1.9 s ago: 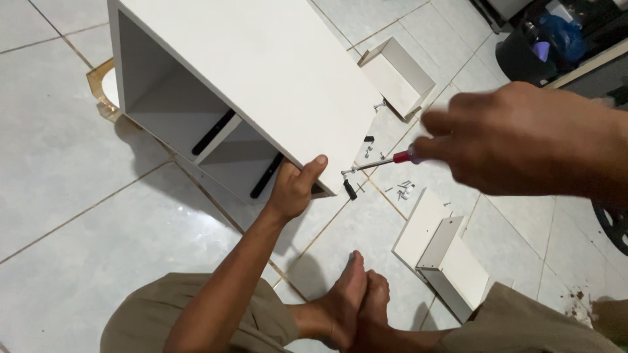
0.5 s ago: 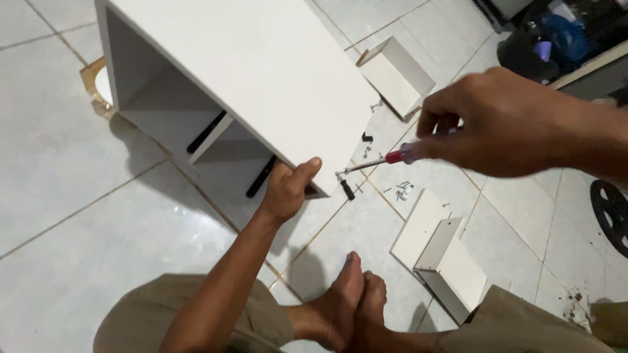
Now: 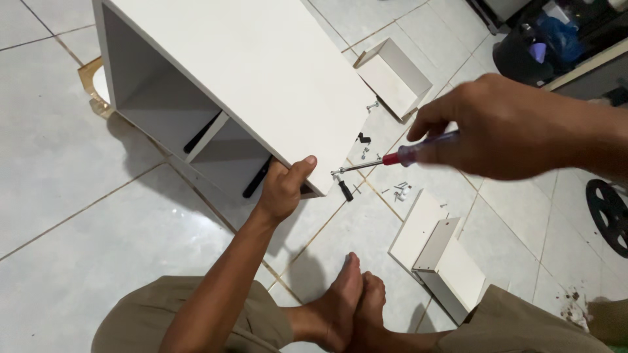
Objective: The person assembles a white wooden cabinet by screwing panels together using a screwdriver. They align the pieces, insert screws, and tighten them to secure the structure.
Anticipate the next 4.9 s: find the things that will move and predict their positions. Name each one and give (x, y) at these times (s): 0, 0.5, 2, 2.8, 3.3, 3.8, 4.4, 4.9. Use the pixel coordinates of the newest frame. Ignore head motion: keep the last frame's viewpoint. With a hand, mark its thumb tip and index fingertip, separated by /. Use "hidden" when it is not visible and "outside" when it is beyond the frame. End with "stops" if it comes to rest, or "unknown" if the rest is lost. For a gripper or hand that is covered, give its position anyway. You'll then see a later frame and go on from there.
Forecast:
left hand: (314, 158)/(317, 169) (314, 157)/(318, 167) (310, 151)/(321, 151) (309, 151)/(316, 136) (313, 173)/(265, 135) (310, 182)/(317, 153) (306, 182)/(315, 154) (304, 182)/(314, 154)
right hand: (429, 160)/(420, 133) (440, 173)/(415, 140) (448, 164)/(407, 141) (436, 164)/(392, 155) (443, 158)/(398, 143) (443, 160)/(435, 139) (437, 167)/(417, 132) (415, 157)/(418, 140)

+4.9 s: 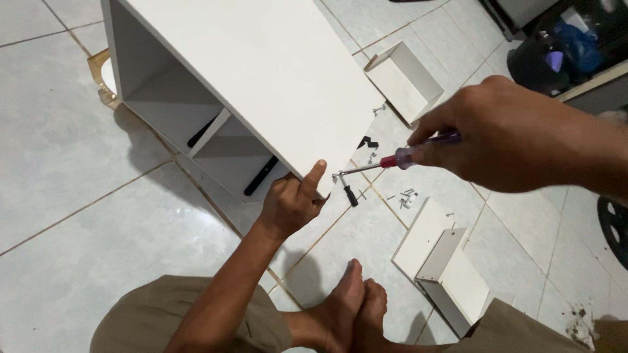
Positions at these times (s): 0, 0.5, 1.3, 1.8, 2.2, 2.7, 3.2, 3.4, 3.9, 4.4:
purple and red handled screwdriver: (396, 160) (413, 160) (398, 165) (388, 169) (374, 169) (367, 178) (370, 166) (371, 163) (367, 179) (310, 246)
left hand: (309, 187)/(322, 159) (310, 185)/(320, 159) (321, 185)/(321, 158) (334, 181)/(321, 156) (330, 179)/(321, 156) (324, 178)/(321, 155) (325, 178)/(321, 155) (331, 179)/(321, 155) (336, 180)/(315, 153) (331, 173)/(309, 147)
right hand: (424, 168)/(427, 150) (425, 169)/(415, 154) (438, 184)/(402, 153) (418, 170)/(411, 156) (409, 166)/(412, 158) (422, 181)/(404, 165) (444, 176)/(393, 167) (411, 165)/(410, 156) (376, 193)/(378, 187) (352, 198)/(359, 190)

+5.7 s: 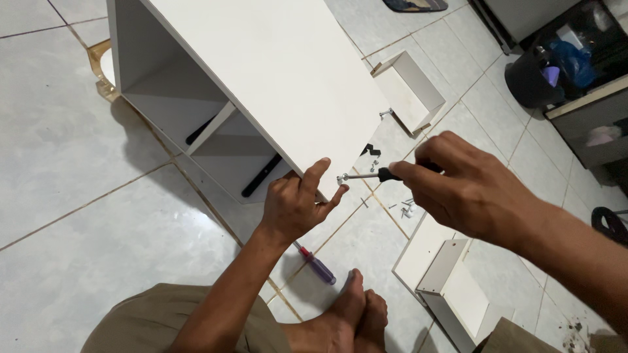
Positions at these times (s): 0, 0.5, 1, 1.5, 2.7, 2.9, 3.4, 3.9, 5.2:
black handled screwdriver: (384, 175) (382, 174) (371, 172) (363, 172) (358, 188) (359, 182) (347, 179) (347, 177) (355, 179)
right hand: (407, 187)/(391, 169) (410, 189)/(400, 166) (381, 182)/(396, 175) (383, 183)/(389, 183) (382, 189)/(359, 169) (377, 179)/(378, 168) (376, 177)/(369, 159) (384, 182)/(384, 172) (383, 175)/(375, 157)

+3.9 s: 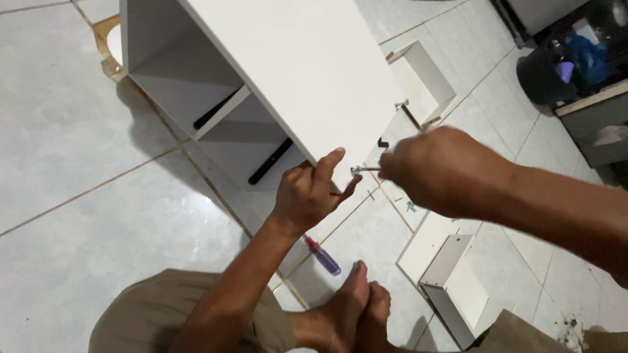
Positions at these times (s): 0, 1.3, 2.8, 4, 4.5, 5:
right hand: (394, 177)/(395, 167) (395, 170)/(387, 151) (392, 177)/(394, 160) (390, 174)/(372, 158) (380, 176)/(375, 164) (398, 173)/(379, 160)

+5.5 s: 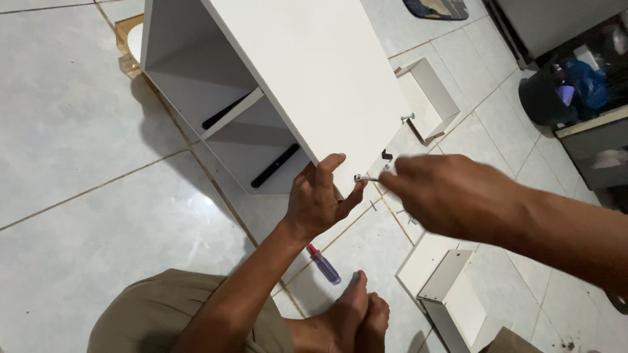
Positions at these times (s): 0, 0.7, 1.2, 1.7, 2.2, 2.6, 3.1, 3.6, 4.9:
right hand: (398, 196)/(387, 175) (394, 189)/(387, 175) (393, 193)/(378, 174) (387, 187)/(378, 171) (389, 195)/(383, 177) (398, 182)/(387, 161) (382, 173)/(392, 173) (389, 178)/(394, 182) (385, 191)/(360, 170)

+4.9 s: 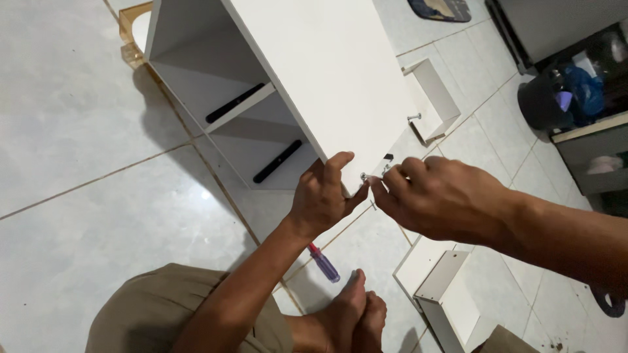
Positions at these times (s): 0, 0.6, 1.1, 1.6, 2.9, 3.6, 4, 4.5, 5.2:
black handled screwdriver: (387, 177) (400, 174) (464, 132) (456, 132) (501, 116) (454, 107) (470, 97) (478, 104) (493, 110)
silver screw: (414, 118) (414, 118) (414, 118) (414, 118) (456, 129) (413, 126) (420, 126) (430, 125) (440, 126)
left hand: (369, 185)/(348, 155) (368, 186)/(347, 154) (366, 191)/(346, 161) (367, 191)/(346, 161) (433, 310)/(428, 277) outside (517, 114)/(517, 94) (483, 93)/(496, 75) (497, 98)/(512, 86)
right hand: (392, 194)/(367, 173) (400, 178)/(394, 173) (468, 137)/(458, 124) (459, 136)/(450, 125) (504, 109)/(520, 93) (448, 104)/(461, 93) (436, 99)/(438, 96) (389, 139)/(417, 100) (381, 137)/(423, 99)

